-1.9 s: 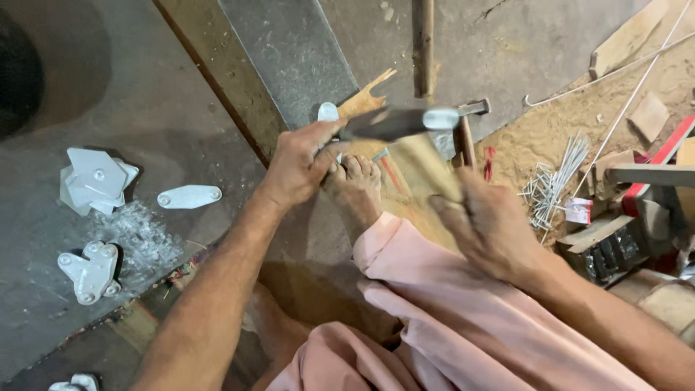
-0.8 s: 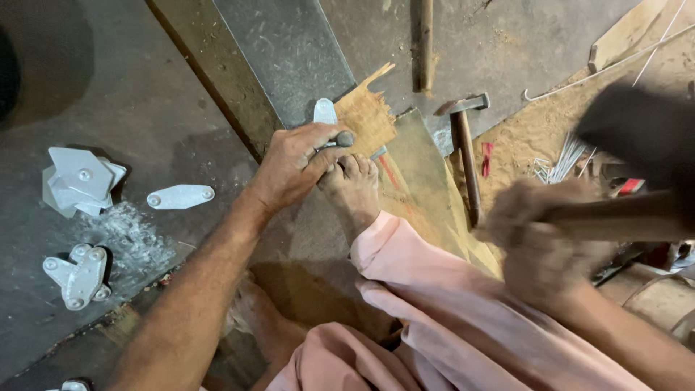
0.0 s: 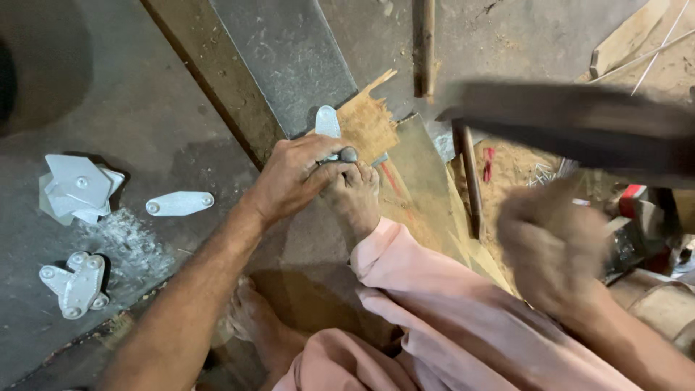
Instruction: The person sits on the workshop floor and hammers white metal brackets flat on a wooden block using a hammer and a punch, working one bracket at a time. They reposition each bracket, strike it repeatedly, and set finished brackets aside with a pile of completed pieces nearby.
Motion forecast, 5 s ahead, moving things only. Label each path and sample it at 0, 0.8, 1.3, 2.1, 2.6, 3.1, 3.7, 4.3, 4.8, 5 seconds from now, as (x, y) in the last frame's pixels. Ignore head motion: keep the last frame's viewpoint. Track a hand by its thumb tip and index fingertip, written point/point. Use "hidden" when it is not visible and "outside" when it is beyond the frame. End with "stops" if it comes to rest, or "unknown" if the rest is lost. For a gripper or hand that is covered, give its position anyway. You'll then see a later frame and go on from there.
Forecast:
hammer with light wooden handle: (576, 174) (472, 193) (501, 191) (501, 191) (501, 191) (474, 212) (498, 209) outside outside (435, 204)
dark steel punch: (341, 156) (355, 122) (373, 196) (349, 106) (372, 116) (353, 114) (325, 161) (329, 165) (337, 162) (335, 173)
white oval metal bracket: (328, 130) (328, 130) (367, 147) (361, 154) (369, 158) (336, 183) stops
left hand: (343, 167)/(347, 148) (368, 130)/(361, 123) (393, 192)/(384, 196) (352, 112)/(347, 94) (384, 127)/(385, 104) (366, 128)/(367, 102) (337, 171)/(335, 147) (338, 176)/(336, 154) (345, 174)/(343, 151) (348, 177)/(341, 152)
right hand: (483, 225)/(484, 217) (455, 185)/(472, 160) (424, 127)/(421, 124) (392, 126)/(391, 111) (405, 134)/(409, 124) (458, 186)/(479, 178) (498, 240)/(510, 236) (549, 234)/(560, 231) (555, 234)/(555, 264) (447, 232)/(473, 234)

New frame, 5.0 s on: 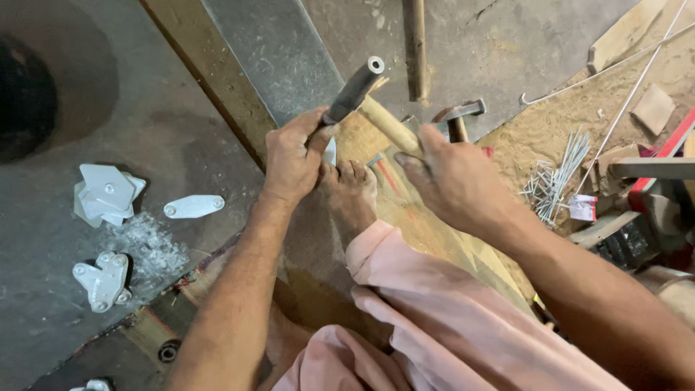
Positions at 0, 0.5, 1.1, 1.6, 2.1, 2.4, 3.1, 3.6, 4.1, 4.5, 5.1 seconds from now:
hammer with light wooden handle: (389, 125) (393, 125) (497, 113) (562, 98) (600, 134) (414, 138) (555, 155) (381, 155) (386, 155) (382, 157) (403, 158)
dark steel punch: (324, 123) (326, 121) (326, 116) (327, 115) (328, 118) (349, 133) (325, 131) (321, 139) (320, 139) (312, 141) (305, 130)
left hand: (333, 124)/(328, 107) (334, 124)/(330, 106) (333, 123)/(331, 109) (333, 123)/(331, 110) (333, 128)/(331, 112) (332, 139)/(338, 119) (329, 137)/(328, 122) (326, 139)/(323, 118) (328, 143)/(325, 122) (320, 139)/(324, 119) (308, 140)/(309, 119)
right hand: (407, 157)/(428, 159) (416, 167)/(438, 160) (451, 167)/(468, 160) (474, 151)/(466, 159) (457, 167)/(454, 171) (419, 165)/(440, 162) (460, 173)/(471, 177) (395, 182)/(417, 175) (405, 185)/(425, 179) (413, 191)/(426, 173) (411, 194)/(426, 195)

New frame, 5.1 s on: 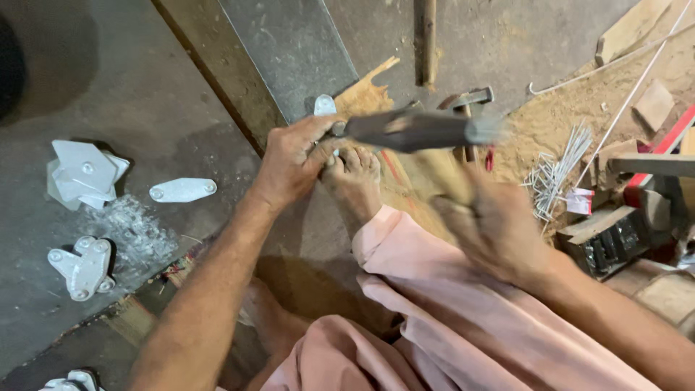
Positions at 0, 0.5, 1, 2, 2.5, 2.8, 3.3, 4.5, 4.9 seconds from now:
hammer with light wooden handle: (440, 168) (474, 160) (529, 157) (550, 93) (431, 115) (651, 162) (456, 140) (458, 165) (455, 161)
dark steel punch: (333, 131) (326, 131) (320, 131) (311, 103) (299, 81) (317, 92) (313, 101) (83, 263) hidden
white oval metal bracket: (327, 117) (327, 117) (327, 117) (327, 117) (327, 117) (327, 117) (345, 116) (100, 237) (109, 239)
left hand: (337, 143)/(339, 121) (332, 145)/(333, 125) (322, 141)/(325, 119) (312, 114)/(315, 95) (303, 95)/(308, 78) (320, 100)/(324, 79) (334, 101)/(319, 83) (99, 246)/(79, 251) (100, 254)/(76, 261)
right hand: (442, 204)/(456, 205) (444, 194)/(457, 191) (458, 199)/(465, 200) (428, 171)/(428, 150) (430, 150)/(439, 152) (538, 154)/(517, 154) (438, 168)/(446, 192) (444, 182)/(459, 193) (443, 180)/(455, 189)

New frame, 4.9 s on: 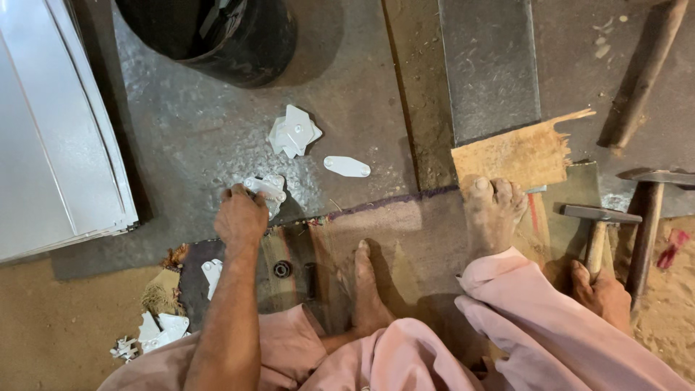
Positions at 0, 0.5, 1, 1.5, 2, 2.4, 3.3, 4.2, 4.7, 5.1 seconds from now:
hammer with light wooden handle: (596, 244) (594, 242) (583, 242) (575, 248) (574, 247) (568, 243) stops
dark steel punch: hidden hidden hidden hidden hidden hidden (420, 178) (441, 170) (459, 131) (474, 99)
white oval metal bracket: (346, 166) (346, 166) (339, 162) (337, 161) (345, 166) (348, 171) (449, 172) (448, 155) (453, 158) (442, 154)
left hand: (257, 195)/(243, 194) (334, 163)/(333, 143) (332, 173)/(324, 155) (336, 173)/(326, 156) (342, 180)/(334, 159) (344, 180)/(338, 162) (444, 182)/(443, 170) (467, 175)/(467, 158) (479, 145)/(469, 141) (483, 114)/(486, 97)
right hand: (572, 259)/(586, 277) (557, 246)/(572, 268) (551, 249)/(568, 262) (567, 204)/(578, 204) (564, 209)/(573, 207) (547, 203)/(559, 200) (509, 168)/(503, 170) (506, 142)/(507, 131) (506, 150)/(509, 141) (500, 141)/(521, 128)

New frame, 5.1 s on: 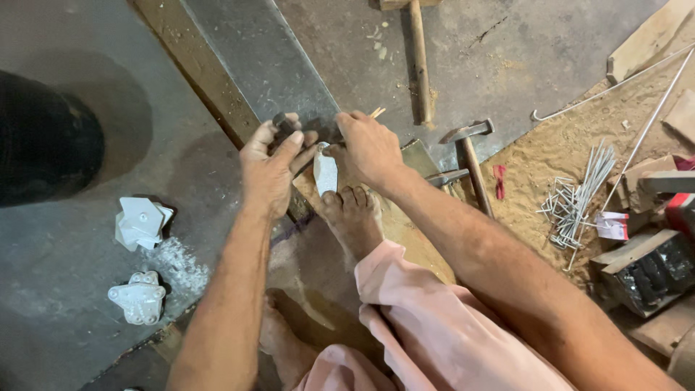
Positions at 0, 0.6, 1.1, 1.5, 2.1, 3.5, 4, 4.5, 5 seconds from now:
hammer with light wooden handle: (447, 201) (447, 201) (440, 182) (412, 142) (464, 118) (369, 166) (385, 165) (407, 175) (401, 174)
dark steel punch: (285, 126) (265, 132) (263, 123) (272, 131) (270, 137) (252, 157) (257, 155) (265, 155) (272, 167)
left hand: (298, 137)/(295, 120) (270, 136)/(271, 122) (272, 127)/(274, 113) (279, 138)/(280, 126) (277, 142)/(277, 132) (267, 154)/(265, 137) (271, 157)/(270, 140) (269, 159)/(269, 143) (278, 173)/(276, 159)
right hand: (327, 153)/(339, 135) (405, 201)/(425, 194) (405, 195)/(418, 198) (374, 170)/(393, 170) (343, 171)/(366, 162) (330, 191)/(351, 191) (340, 188)/(356, 193) (351, 195)/(366, 191) (355, 211)/(373, 207)

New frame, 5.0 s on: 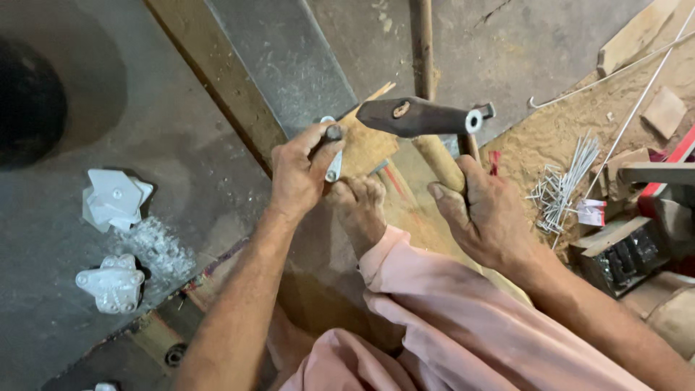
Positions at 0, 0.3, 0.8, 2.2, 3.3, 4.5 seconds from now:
hammer with light wooden handle: (434, 154) (558, 146) (550, 179) (383, 174) (508, 220) (433, 146)
dark steel punch: (330, 136) (334, 134) (330, 138) (307, 151) (307, 140) (278, 109)
left hand: (338, 143)/(335, 126) (341, 142)/(339, 126) (335, 146)/(335, 129) (318, 151)/(322, 130) (309, 150)/(313, 130) (305, 121)/(301, 116)
right hand: (439, 188)/(455, 184) (488, 175)/(489, 187) (454, 187)/(461, 190) (411, 202)/(426, 196) (413, 203)/(421, 197) (420, 173)/(424, 201)

